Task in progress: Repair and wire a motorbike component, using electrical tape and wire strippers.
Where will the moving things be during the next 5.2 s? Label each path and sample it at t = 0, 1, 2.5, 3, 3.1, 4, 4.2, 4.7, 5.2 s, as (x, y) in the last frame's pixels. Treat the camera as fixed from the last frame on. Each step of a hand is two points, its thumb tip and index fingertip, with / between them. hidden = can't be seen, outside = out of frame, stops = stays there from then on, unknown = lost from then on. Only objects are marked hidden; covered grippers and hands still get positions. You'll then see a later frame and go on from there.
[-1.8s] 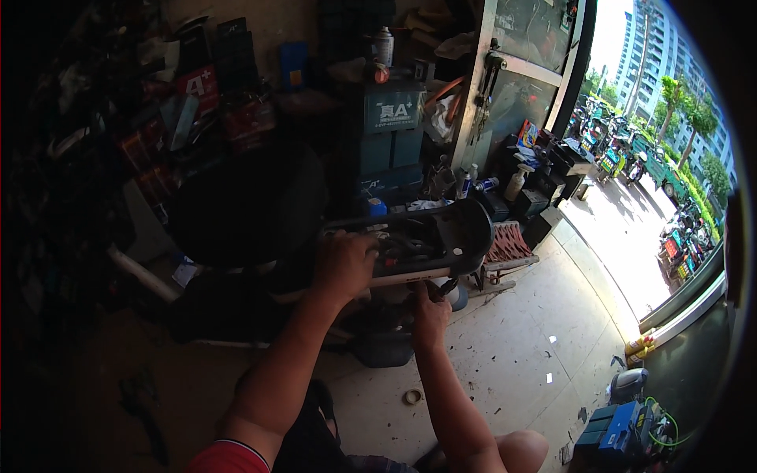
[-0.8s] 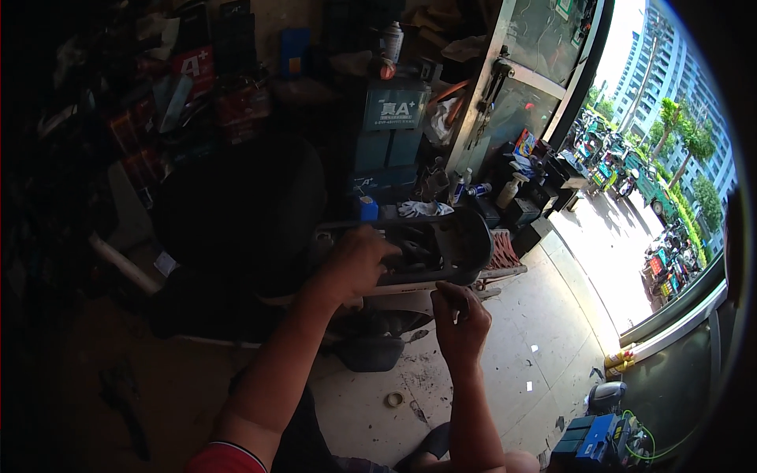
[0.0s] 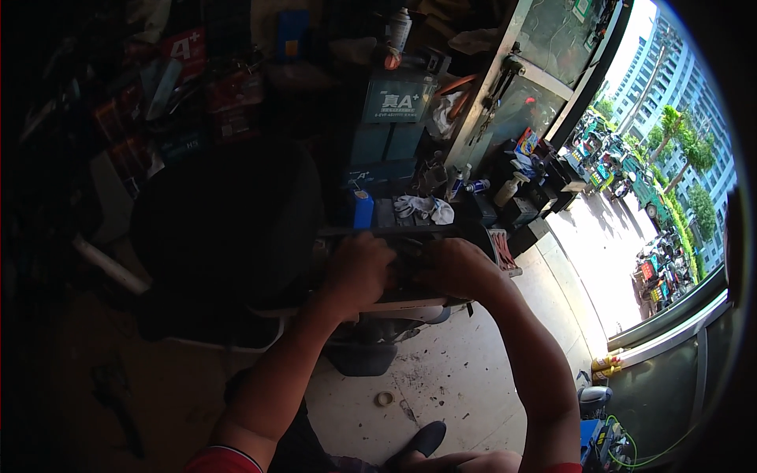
wire cutting pliers: (426, 251) (429, 235) (434, 245) (432, 265) (431, 269) (410, 215) (399, 207) (404, 213) (408, 218)
wire harness with white connectors: (405, 260) (384, 261) (370, 256) (403, 269) (401, 270) (391, 249) (392, 257) (397, 258) (380, 243)
left hand: (384, 268)/(388, 266) (423, 314)/(424, 285) (362, 306)/(379, 285) (388, 299)/(395, 261) (390, 301)/(392, 270) (382, 256)/(385, 231) (381, 249)/(381, 224) (377, 250)/(379, 240) (368, 236)/(364, 224)
right hand: (418, 277)/(425, 265) (418, 260)/(424, 251) (425, 274)/(435, 261) (426, 293)/(444, 285) (426, 295)/(446, 288) (410, 229)/(421, 228) (397, 227)/(411, 225) (419, 245)/(424, 242) (405, 241)/(411, 235)

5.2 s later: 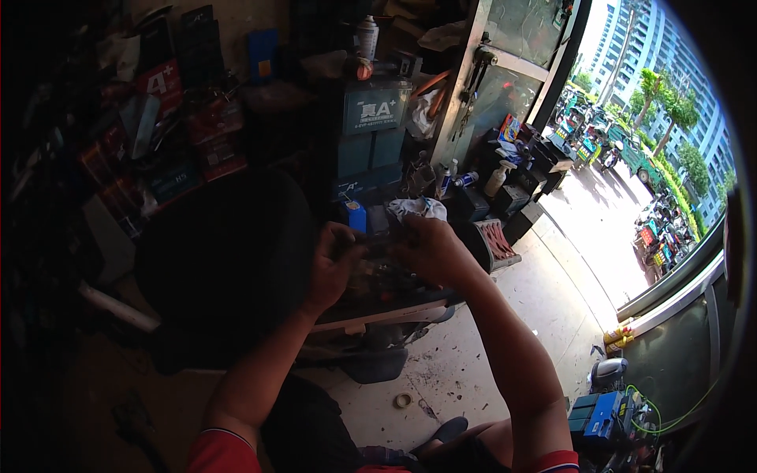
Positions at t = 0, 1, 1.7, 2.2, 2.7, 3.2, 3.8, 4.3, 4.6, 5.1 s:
wire cutting pliers: (397, 227) (455, 340) (413, 355) (463, 355) (457, 370) (482, 386) (479, 356) (493, 365) (503, 359) (507, 346)
red wire: hidden (402, 358) (410, 357) (416, 356) (441, 370) (449, 360) (444, 353) (465, 370) (459, 377) (455, 375)
wire harness with white connectors: (374, 254) (366, 286) (371, 290) (364, 289) (369, 312) (365, 309) (366, 311) (371, 303) stops
left hand: (361, 249)/(356, 238) (392, 346)/(393, 341) (401, 364)/(390, 359) (393, 361)/(384, 354) (425, 369)/(430, 365) (421, 358)/(429, 353) (426, 357)/(434, 350) (456, 374)/(464, 364) (451, 377)/(458, 368) (457, 378)/(458, 367)
right hand: (397, 250)/(402, 242) (453, 353)/(456, 346) (409, 365)/(414, 361) (451, 363)/(457, 362) (457, 375)/(461, 370) (478, 394)/(481, 395) (475, 355)/(458, 350) (477, 365)/(472, 358) (515, 351)/(511, 336) (514, 344)/(503, 329)

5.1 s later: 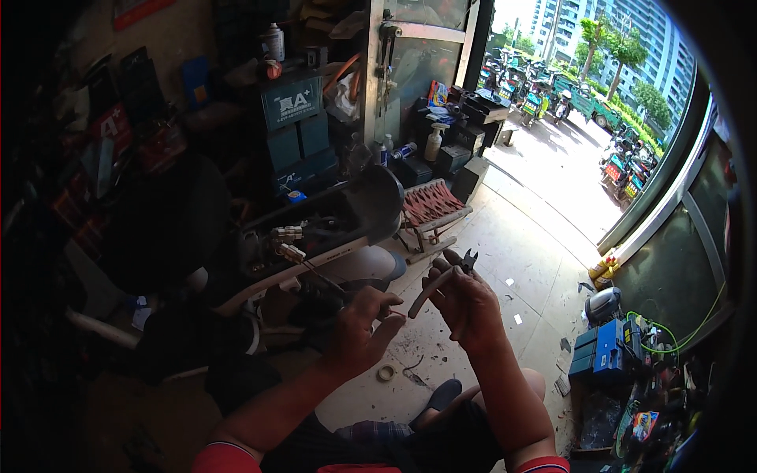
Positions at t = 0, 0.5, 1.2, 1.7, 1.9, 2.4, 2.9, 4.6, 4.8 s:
wire cutting pliers: (451, 277) (438, 288) (402, 279) (414, 289) (403, 280) (430, 276) (457, 269) (398, 297) (398, 298)
red wire: (395, 312) (405, 301) (390, 292) (395, 299) (390, 296) (394, 295) (394, 295) (386, 299) (390, 303)
left hand: (399, 316)/(395, 303) (396, 311)/(394, 295) (384, 296)/(385, 279) (391, 305)/(394, 290) (380, 299)/(380, 281) (395, 301)/(384, 262) (387, 298)/(393, 288) (395, 309)/(389, 300) (399, 312)/(386, 302)
right hand: (455, 272)/(442, 261) (425, 289)/(426, 266) (409, 296)/(396, 284) (402, 288)/(388, 276) (401, 290)/(389, 281) (419, 287)/(399, 279) (447, 279)/(431, 275) (406, 311)/(410, 300) (409, 312)/(410, 298)

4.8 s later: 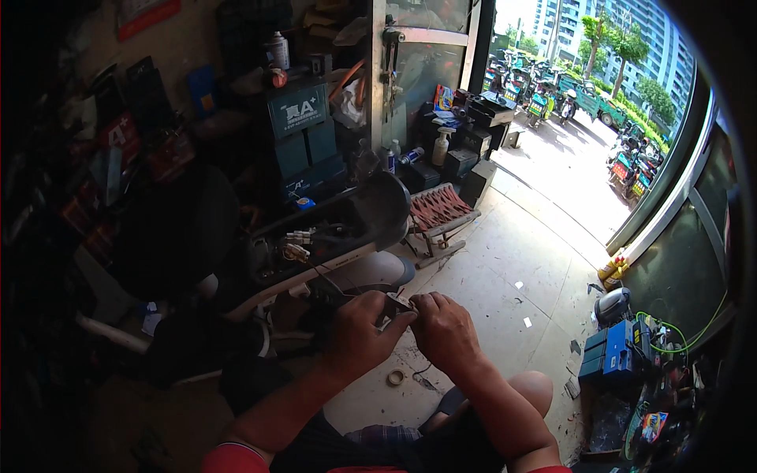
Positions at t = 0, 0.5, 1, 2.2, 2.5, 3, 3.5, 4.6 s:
wire cutting pliers: (405, 303) (442, 271) (413, 281) (416, 281) (429, 262) (382, 288) (379, 289) (410, 269)
red wire: (396, 307) (402, 310) (396, 325) (389, 324) stops
wire harness with white connectors: (297, 250) (302, 257) (296, 252) (301, 260) stops
left hand: (405, 316)/(392, 307) (411, 317)/(386, 320) (402, 334)/(398, 311) (364, 299)/(374, 290) (365, 293)/(365, 287) (363, 291)/(365, 281) (364, 295)/(365, 287) (372, 294)/(349, 301)
right hand: (416, 316)/(416, 303) (422, 289)/(419, 297) (396, 293)/(388, 305) (389, 300)/(394, 294) (415, 284)/(413, 277) (392, 299)/(393, 291) (386, 300)/(390, 292) (397, 281)/(399, 285)

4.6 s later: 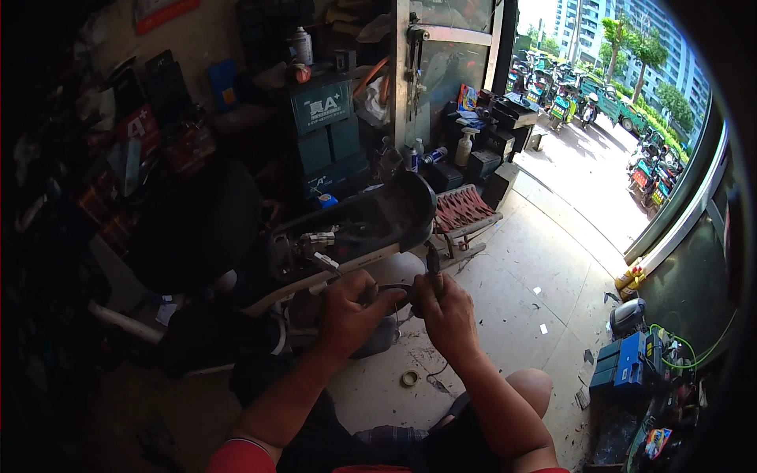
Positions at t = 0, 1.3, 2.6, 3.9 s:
wire cutting pliers: (434, 272) (531, 326) outside outside
black wire: (394, 287) (346, 193) hidden hidden
wire harness with white connectors: (323, 257) (308, 237) hidden hidden
left hand: (395, 295)/(371, 301) (342, 379)/(331, 362) (449, 416)/(463, 400) (455, 395)/(462, 387)
right hand: (419, 282)/(421, 287) (552, 327)/(539, 326) outside (583, 454)/(604, 453)

